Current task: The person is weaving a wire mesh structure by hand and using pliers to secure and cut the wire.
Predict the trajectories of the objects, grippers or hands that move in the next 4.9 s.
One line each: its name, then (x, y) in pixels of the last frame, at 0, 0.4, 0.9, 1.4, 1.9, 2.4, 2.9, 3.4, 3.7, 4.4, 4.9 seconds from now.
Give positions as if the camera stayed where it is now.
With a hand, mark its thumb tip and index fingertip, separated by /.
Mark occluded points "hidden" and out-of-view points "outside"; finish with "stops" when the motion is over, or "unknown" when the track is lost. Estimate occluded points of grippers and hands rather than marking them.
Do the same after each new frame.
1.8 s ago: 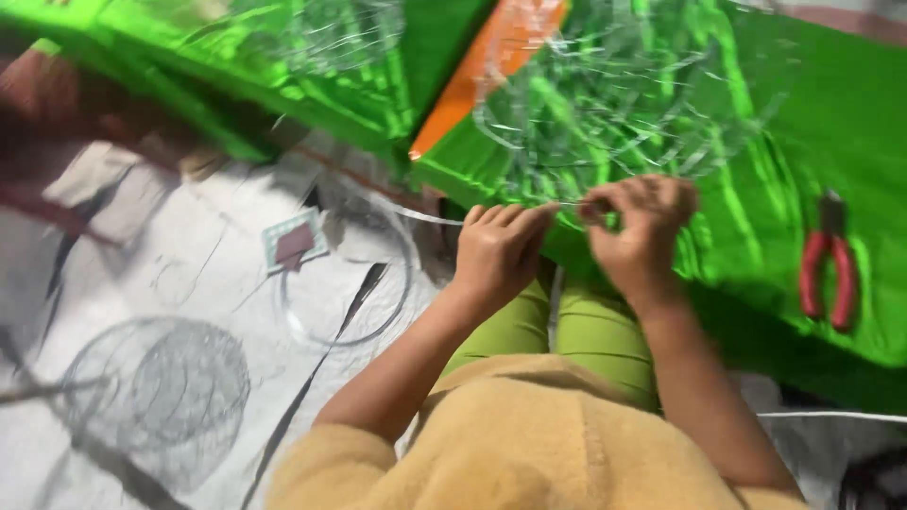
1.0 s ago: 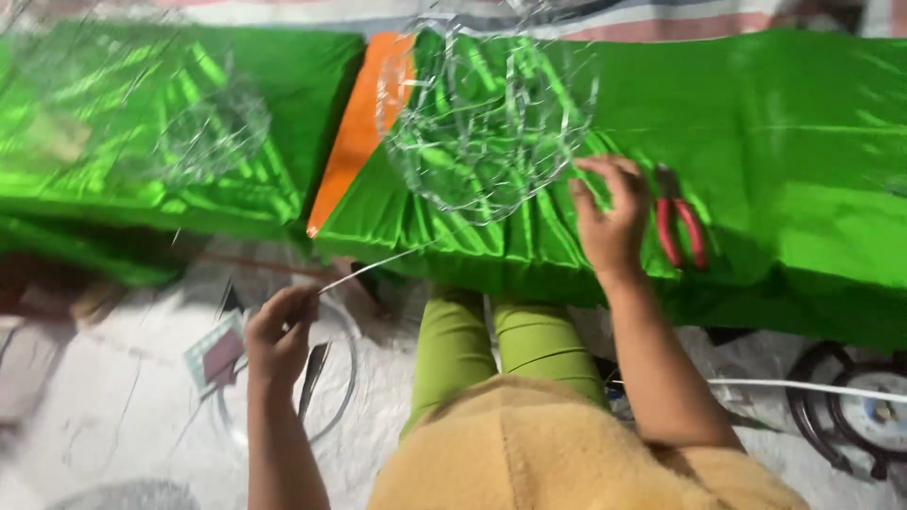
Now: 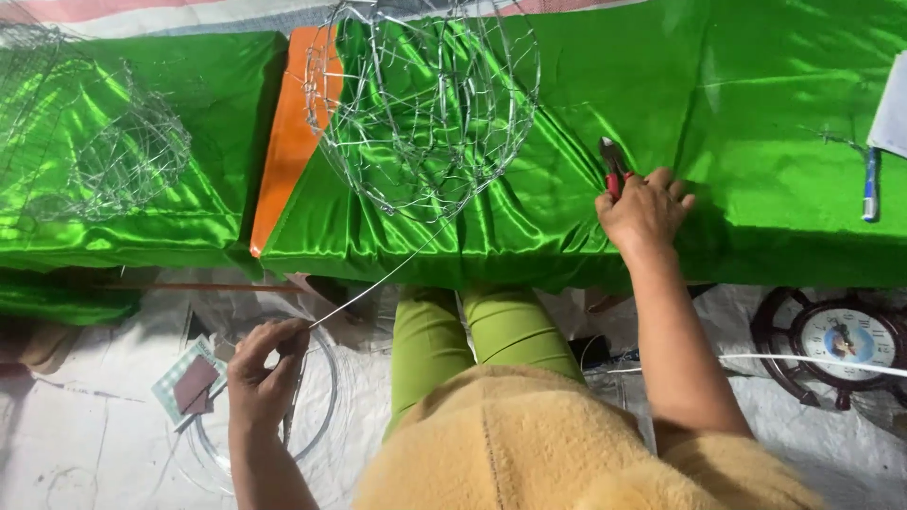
red-handled pliers: (616, 173) (621, 169) (606, 203) (582, 257) (412, 358) (416, 344) (406, 354) (407, 356) (398, 356) (434, 344) (430, 357)
silver wire strand: (371, 288) (363, 283) (350, 273) (398, 286) (424, 262) (431, 254) (438, 254) (438, 257) (441, 259) (473, 249) (476, 258)
left hand: (307, 343)/(307, 326) (304, 340)/(304, 321) (289, 326)/(285, 311) (333, 342)/(331, 325) (348, 337)/(349, 325) (356, 338)/(359, 324) (360, 349)/(356, 324) (362, 353)/(354, 323) (363, 347)/(356, 326) (392, 349)/(389, 325) (385, 343)/(388, 321)
right hand: (607, 196)/(635, 197) (601, 200)/(635, 195) (651, 177)/(646, 195) (600, 322)/(588, 288) (450, 397)/(392, 362) (450, 385)/(399, 334) (445, 387)/(397, 346) (434, 397)/(396, 354) (437, 403)/(382, 361) (451, 353)/(431, 312) (469, 396)/(429, 321)

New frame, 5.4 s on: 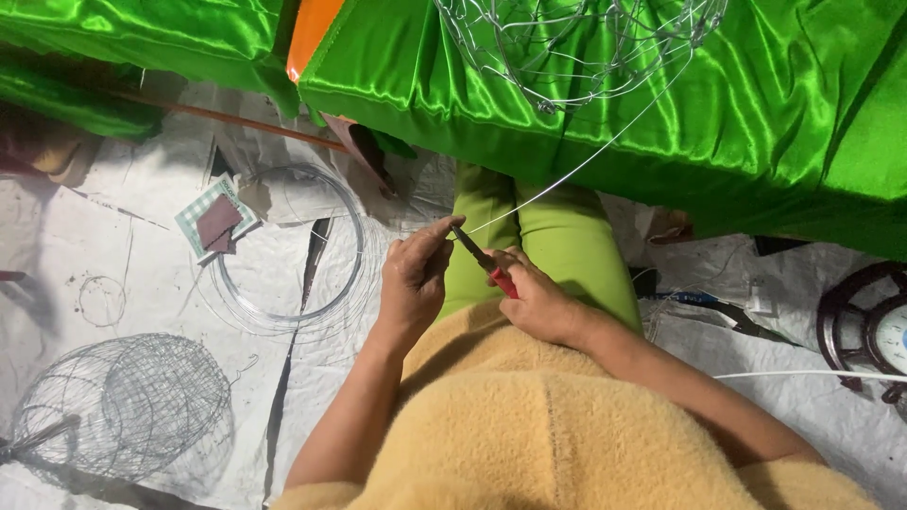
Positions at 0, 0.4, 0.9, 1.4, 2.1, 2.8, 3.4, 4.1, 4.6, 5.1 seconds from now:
red-handled pliers: (486, 264) (490, 263) (474, 250) (468, 225) (522, 238) (803, 24) (800, 108) stops
round woven wire basket: (578, 37) (578, 37) (578, 37) (578, 37) (578, 37) (578, 37) (578, 37) outside outside outside
silver wire strand: (584, 163) (588, 164) (567, 152) (550, 129) (523, 149) (477, 157) (478, 180) (479, 217) (369, 186) (329, 168)
left hand: (450, 243)/(461, 218) (453, 242)/(464, 213) (470, 223)/(474, 220) (472, 210)/(483, 208) (426, 203)/(445, 191) (400, 201)/(409, 188) (406, 211)/(416, 197) (381, 233)/(384, 235) (358, 195)/(364, 166) (385, 171)/(438, 168)
right hand: (516, 307)/(486, 271) (501, 297)/(491, 285) (484, 263)/(482, 254) (482, 236)/(482, 242) (561, 268)/(543, 262) (772, 58)/(860, 18) (605, 147)/(704, 71) (591, 172)/(628, 92) (567, 138)/(564, 117) (524, 116)/(521, 105)

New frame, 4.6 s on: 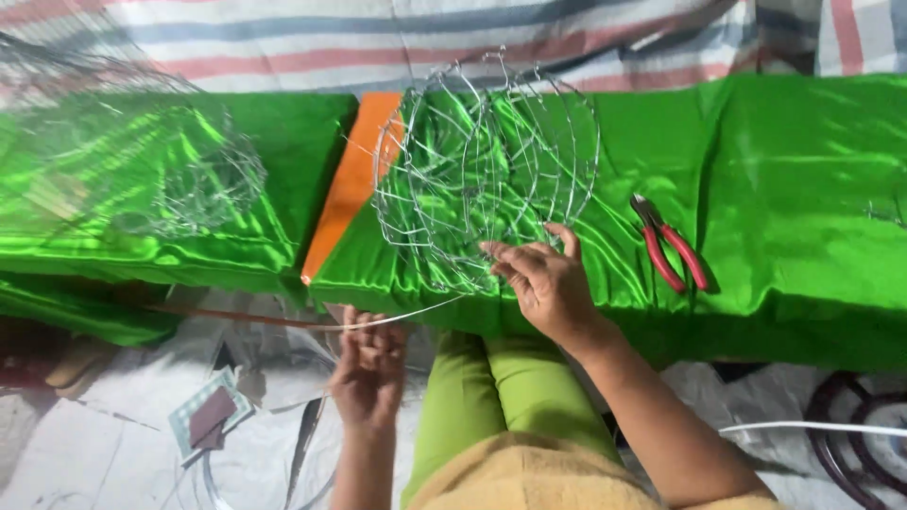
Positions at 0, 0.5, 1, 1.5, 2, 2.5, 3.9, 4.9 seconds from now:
round woven wire basket: (485, 173) (478, 165) (476, 173) (469, 175) (465, 177) (467, 180) (481, 173) (454, 187)
silver wire strand: (354, 324) (322, 306) (314, 298) (324, 321) (330, 337) (434, 323) (425, 294) (444, 359)
left hand: (345, 332)/(350, 309) (362, 304)/(401, 298) (348, 303)/(385, 293) (364, 316)/(401, 305) (371, 331)/(408, 318) (415, 352)/(451, 340) (371, 299)/(346, 298) (384, 339)/(385, 317)
right hand: (493, 269)/(487, 255) (458, 258)/(456, 251) (463, 279)/(462, 264) (462, 274)/(464, 267) (457, 270)/(460, 255) (460, 269)/(464, 246) (474, 250)/(488, 229) (457, 284)/(468, 259)

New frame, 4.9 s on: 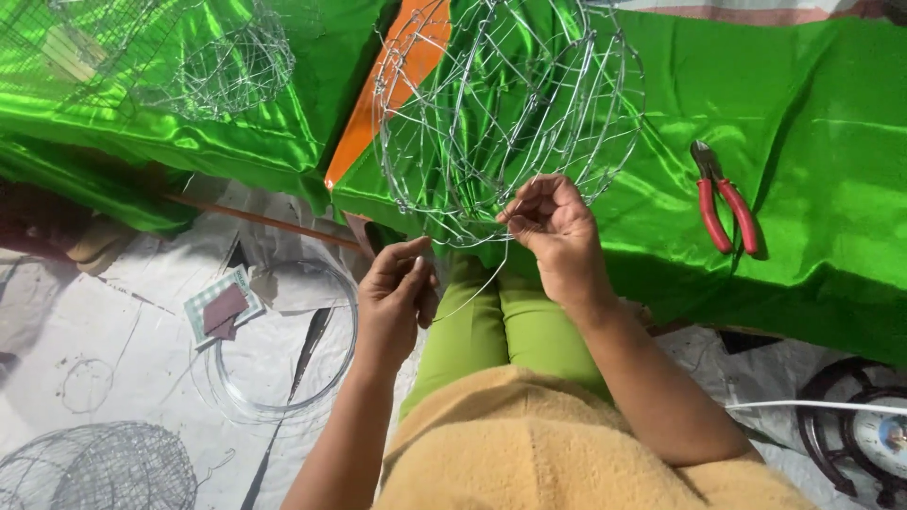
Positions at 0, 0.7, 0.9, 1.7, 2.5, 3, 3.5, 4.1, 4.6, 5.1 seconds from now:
round woven wire basket: (510, 116) (502, 114) (503, 114) (505, 113) (497, 112) (515, 117) (489, 115) (485, 117) (479, 121) (495, 114)
silver wire strand: (475, 293) (484, 283) (484, 284) (486, 284) (489, 284) (482, 282) (475, 280) (454, 285) (437, 288) (460, 264)
left hand: (417, 263)/(421, 241) (458, 267)/(468, 252) (455, 267)/(463, 251) (465, 261)/(470, 252) (470, 229)/(472, 223) (443, 269)/(447, 269) (459, 249)/(464, 255) (442, 262)/(440, 254) (437, 261)/(445, 231) (452, 262)/(430, 225)
right hand: (504, 219)/(521, 193) (493, 221)/(510, 196) (496, 220)/(515, 197) (498, 219)/(516, 197) (492, 230)/(512, 207) (496, 222)/(519, 203) (469, 244)/(481, 224) (465, 243)/(475, 228) (453, 247)/(458, 246) (468, 233)/(473, 228)

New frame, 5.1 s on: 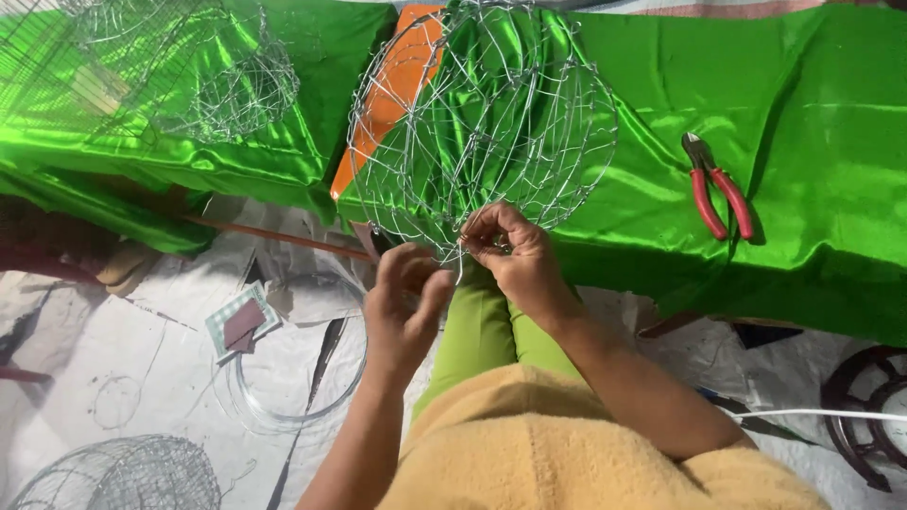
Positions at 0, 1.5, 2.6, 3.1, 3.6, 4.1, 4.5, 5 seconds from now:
round woven wire basket: (482, 130) (482, 127) (495, 135) (503, 123) (501, 123) (527, 117) (527, 117) (536, 119)
silver wire strand: (458, 276) hidden hidden (487, 264) hidden hidden hidden hidden
left hand: (449, 275)/(427, 241) (455, 240)/(456, 243) (446, 228)/(442, 242) (456, 228)/(458, 235) (485, 235)/(476, 227) (467, 252)/(481, 228) (483, 250)/(488, 235) (486, 242)/(503, 242)
right hand: (465, 246)/(470, 241) (486, 215)/(497, 202) (533, 169)/(546, 184) (540, 157)/(547, 169) (536, 148)/(533, 159) (528, 147)/(527, 147) (544, 131)/(546, 133) (560, 124)/(564, 128)

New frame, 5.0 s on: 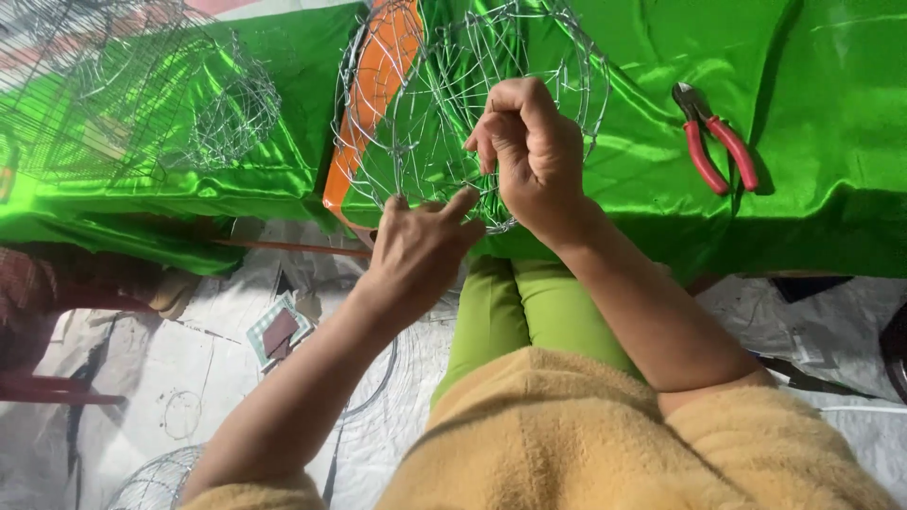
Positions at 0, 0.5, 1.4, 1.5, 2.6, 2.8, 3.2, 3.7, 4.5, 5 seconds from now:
round woven wire basket: (471, 108) (414, 106) (426, 101) (432, 99) (411, 120) (402, 115) (440, 115) (458, 99) (453, 95) (460, 89)
left hand: (452, 239)/(470, 236) (464, 236)/(435, 197) (443, 198)/(439, 194) (451, 199)/(441, 185) (400, 175)/(429, 195) (416, 180)/(439, 187) (464, 200)/(447, 151) (475, 158)/(491, 161) (496, 200)/(471, 194) (495, 205)/(473, 209)
right hand: (483, 111)/(487, 115) (488, 103)/(492, 105) (407, 151)/(418, 122) (404, 158)/(429, 113) (459, 170)/(446, 179) (481, 146)/(464, 157) (494, 137)/(471, 137) (516, 129)/(490, 129) (558, 124)/(530, 126) (528, 124)/(501, 124)

